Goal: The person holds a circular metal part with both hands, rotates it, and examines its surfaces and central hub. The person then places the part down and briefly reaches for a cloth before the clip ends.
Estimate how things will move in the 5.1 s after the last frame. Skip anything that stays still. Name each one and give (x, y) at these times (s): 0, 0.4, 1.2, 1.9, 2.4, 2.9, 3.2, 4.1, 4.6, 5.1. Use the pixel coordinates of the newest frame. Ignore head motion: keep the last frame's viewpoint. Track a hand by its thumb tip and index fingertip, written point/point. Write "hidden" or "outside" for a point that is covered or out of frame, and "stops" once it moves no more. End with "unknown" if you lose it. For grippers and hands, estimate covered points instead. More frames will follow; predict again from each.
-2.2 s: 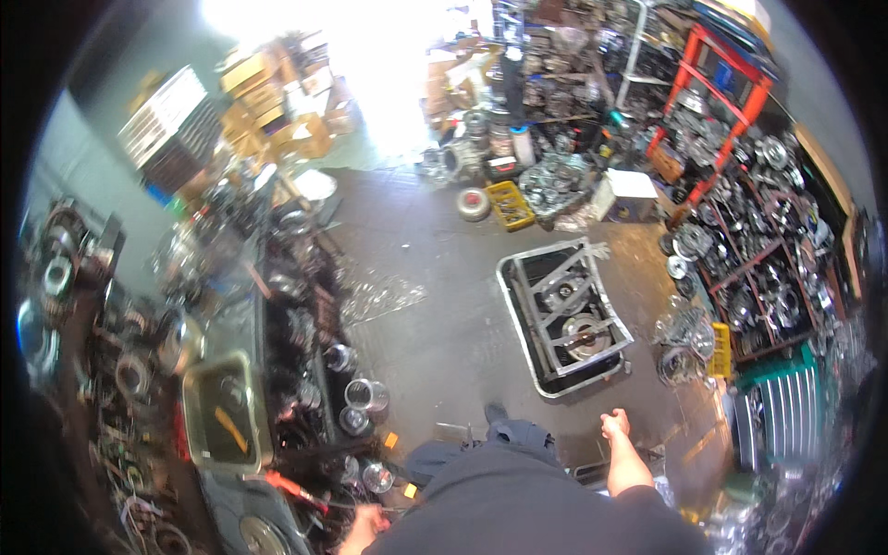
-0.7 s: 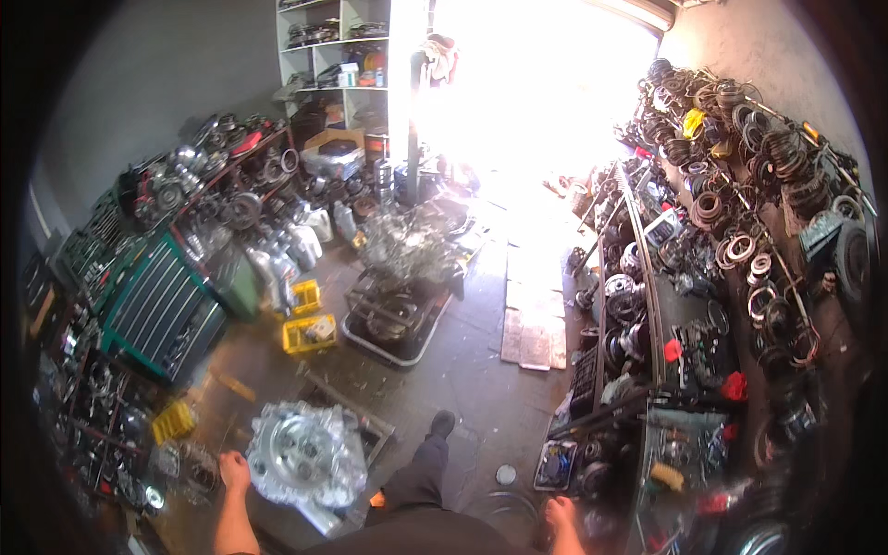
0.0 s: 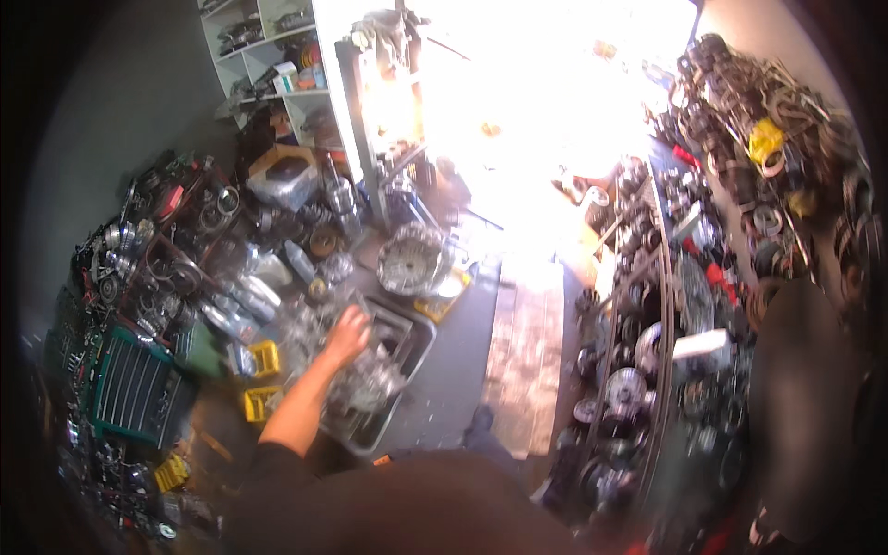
light gray cloth: (388, 33) (388, 33) (391, 32) (384, 19) (400, 7) (424, 2) (414, 13) (391, 20) (381, 39) (391, 25)
black cloth: hidden (408, 16) (408, 16) (408, 16) (408, 16) (408, 16) (408, 16) (408, 16) (403, 0) (450, 26)
left hand: (366, 334)/(367, 323) (349, 312)/(336, 309) (399, 32)/(377, 20) (373, 13)/(367, 9) (397, 5)/outside (417, 1)/outside (411, 1)/(394, 3) (379, 0)/outside (364, 26)/(348, 22) (455, 33)/(451, 19)
right hand: (533, 524)/(533, 522) (607, 332)/(609, 328) (566, 197)/(567, 200) (375, 6)/(365, 9) outside (432, 8)/(417, 4) (446, 23)/(440, 3) (398, 18)/(389, 1) outside (451, 18)/(447, 14)

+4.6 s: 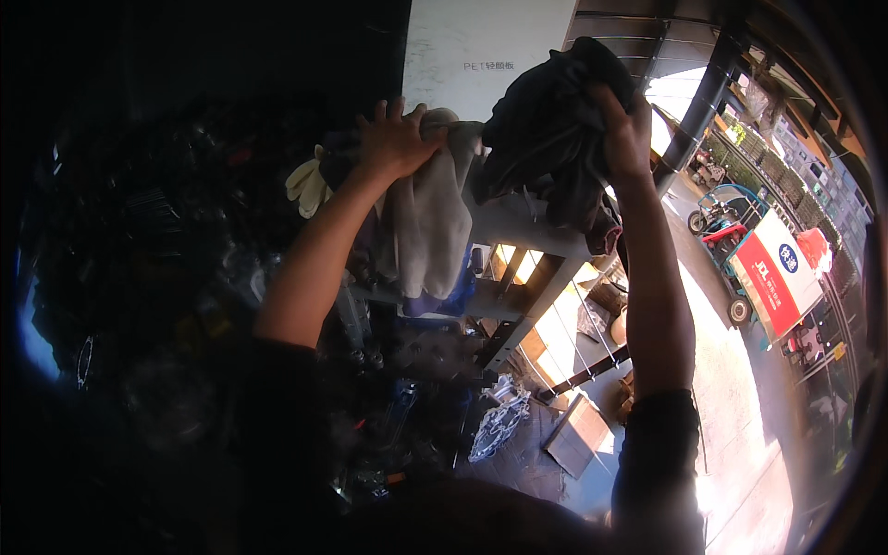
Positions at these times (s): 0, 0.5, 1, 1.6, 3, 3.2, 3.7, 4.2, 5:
light gray cloth: (430, 201) (413, 191) stops
black cloth: (555, 125) (586, 332) (540, 388) (605, 421) (526, 210) (556, 112) (531, 175) hidden hidden
left hand: (441, 137)/(419, 105) (573, 365)/(610, 320) (583, 391)/(575, 355) (600, 460)/(613, 425) (539, 245)/(507, 195) (556, 130)/(539, 75) (552, 182)/(535, 145) (388, 540)/(382, 532) unknown
right hand: (585, 95)/(579, 78) (613, 314)/(625, 286) (575, 490)/(566, 449) (593, 333)/(600, 317) (519, 460)/(519, 430) (545, 504)/(557, 493) (526, 545)/(526, 538) outside outside

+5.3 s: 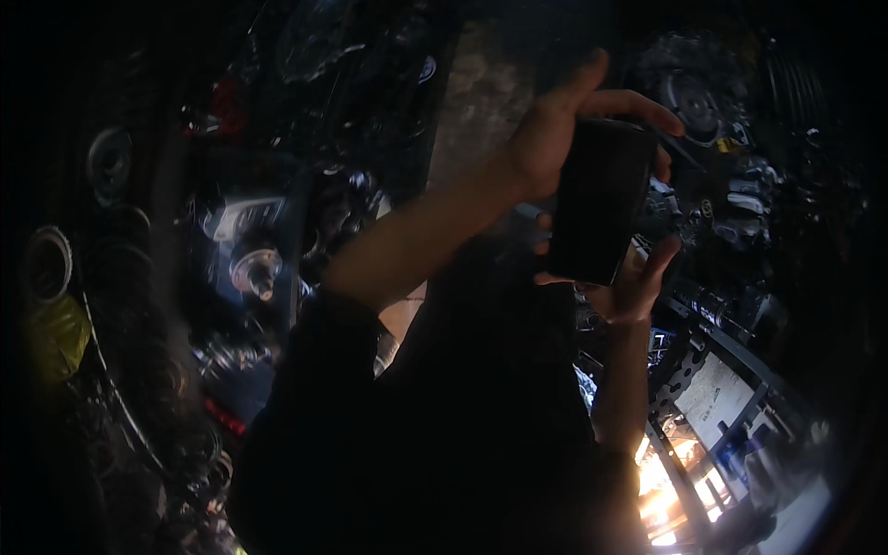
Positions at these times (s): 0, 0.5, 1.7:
black smartphone: (599, 201) (630, 95) hidden
left hand: (596, 50)/(676, 134) (451, 230)/(451, 221) (497, 58)/(488, 60)
right hand: (680, 243)/(583, 195) (666, 98)/(609, 83) (628, 141)/(627, 139)

